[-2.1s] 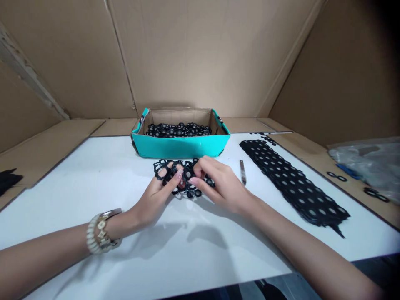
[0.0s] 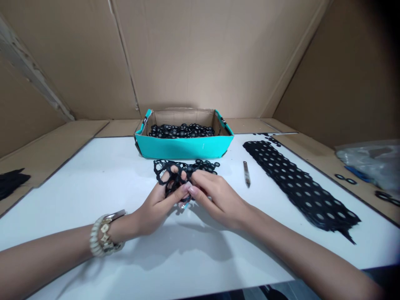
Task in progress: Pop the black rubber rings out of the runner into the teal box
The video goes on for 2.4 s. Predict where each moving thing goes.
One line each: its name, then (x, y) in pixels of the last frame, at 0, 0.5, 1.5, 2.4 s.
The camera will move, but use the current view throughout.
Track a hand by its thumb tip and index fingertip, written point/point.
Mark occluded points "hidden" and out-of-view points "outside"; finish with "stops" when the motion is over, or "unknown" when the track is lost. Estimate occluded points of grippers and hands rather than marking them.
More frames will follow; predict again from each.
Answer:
black rubber lattice runner: (177, 178) (178, 178) (182, 158) (206, 115)
left hand: (190, 183)/(184, 181) (189, 185)/(183, 180) (194, 144)/(183, 148) (245, 12)/(232, 57)
right hand: (189, 188)/(201, 197) (192, 184)/(202, 198) (209, 159)/(200, 152) (203, 164)/(203, 171)

